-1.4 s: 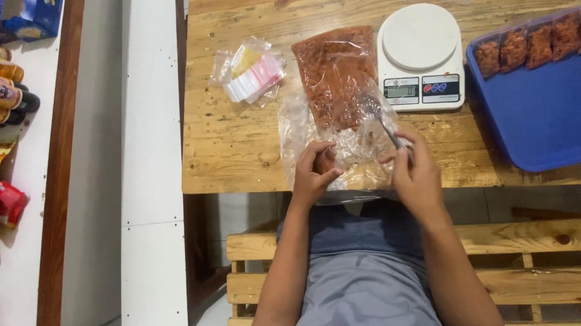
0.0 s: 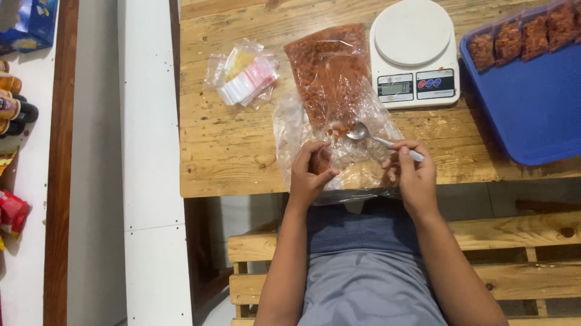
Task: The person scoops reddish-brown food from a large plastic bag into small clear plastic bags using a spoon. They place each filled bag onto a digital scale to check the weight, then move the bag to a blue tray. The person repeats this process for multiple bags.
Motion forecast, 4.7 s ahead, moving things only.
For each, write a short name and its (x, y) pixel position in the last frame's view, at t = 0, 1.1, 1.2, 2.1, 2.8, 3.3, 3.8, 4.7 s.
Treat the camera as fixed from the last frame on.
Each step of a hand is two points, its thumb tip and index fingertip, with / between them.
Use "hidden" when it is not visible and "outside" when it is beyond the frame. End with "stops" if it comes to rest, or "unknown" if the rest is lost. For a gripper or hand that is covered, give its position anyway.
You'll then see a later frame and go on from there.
metal spoon: (381, 141) (378, 144) (367, 143) (370, 159) (372, 143) (351, 142) (380, 148) (353, 144)
right hand: (405, 147)/(395, 148) (396, 149)/(388, 150) (380, 148)/(373, 148) (397, 168)/(386, 172) (384, 151)/(378, 152) (375, 147)/(364, 148) (415, 153)/(402, 159) (365, 147)/(355, 149)

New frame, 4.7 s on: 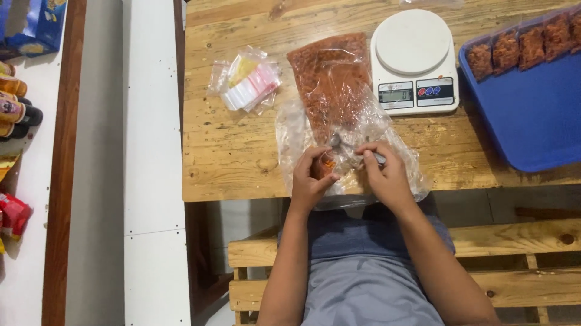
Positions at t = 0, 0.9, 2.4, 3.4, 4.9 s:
metal spoon: (354, 149) (364, 171) (363, 170) (372, 151) (379, 154)
right hand: (366, 152)/(356, 154) (387, 184)/(376, 187) (385, 187)/(373, 185) (399, 159)/(385, 161) (409, 163)/(394, 167)

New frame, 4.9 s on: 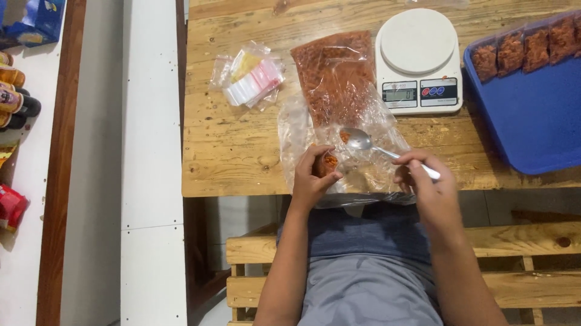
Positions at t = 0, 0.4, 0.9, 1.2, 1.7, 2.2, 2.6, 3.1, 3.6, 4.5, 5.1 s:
metal spoon: (385, 152) (368, 168) (355, 148) (363, 150) (369, 169) (377, 151) (343, 146) (387, 156) (370, 168) (363, 144) (361, 143)
small clear bag of reddish-brown food: (326, 164) (326, 164) (326, 163) (327, 164) (328, 163) (326, 163) (328, 162) (325, 163) (327, 164) (326, 165) (337, 156)
left hand: (347, 176)/(334, 149) (345, 177)/(331, 150) (346, 176)/(333, 149) (347, 176)/(334, 149) (345, 175)/(331, 148) (345, 176)/(332, 148) (347, 175)/(333, 147) (345, 176)/(332, 149) (345, 176)/(331, 150) (317, 154)/(336, 136) (348, 164)/(342, 147)
right hand: (415, 162)/(400, 165) (394, 185)/(380, 185) (362, 154)/(353, 156) (383, 156)/(368, 157) (390, 182)/(377, 185) (390, 165)/(379, 166) (348, 152)/(339, 154) (411, 164)/(399, 168) (394, 184)/(383, 187) (352, 177)/(360, 149) (346, 173)/(347, 153)

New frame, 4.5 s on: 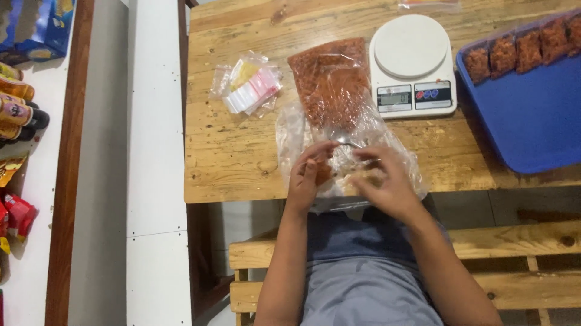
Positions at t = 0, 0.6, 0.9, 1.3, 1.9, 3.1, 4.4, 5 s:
small clear bag of reddish-brown food: (321, 169) (333, 160) (337, 161) (337, 167) (336, 167) (342, 175) (419, 58) (419, 58)
left hand: (311, 159)/(330, 141) (343, 168)/(338, 151) (345, 169)/(338, 161) (351, 178)/(338, 151) (353, 180)/(340, 151) (350, 175)/(338, 160) (422, 98)/(432, 88) (423, 134)/(428, 128)
right hand: (348, 180)/(354, 153) (343, 177)/(343, 157) (344, 174)/(346, 156) (347, 167)/(346, 158) (345, 166)/(345, 159) (346, 173)/(346, 165) (420, 108)/(424, 97) (417, 139)/(414, 128)

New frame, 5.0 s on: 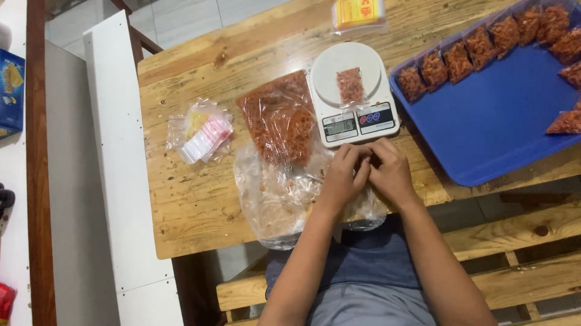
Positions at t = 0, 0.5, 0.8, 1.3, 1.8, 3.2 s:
small clear bag of reddish-brown food: (350, 88) (350, 88) (349, 87) (336, 197) (316, 208) (297, 197)
left hand: (368, 159)/(371, 154) (365, 162)/(370, 159) (361, 193)/(364, 193) (352, 216)/(319, 184) (333, 213)/(320, 200) (285, 202)/(292, 197)
right hand: (367, 161)/(362, 152) (342, 127)/(354, 100) (344, 109)/(352, 98) (346, 182)/(340, 176) (316, 221)/(307, 194) (310, 193)/(321, 188)

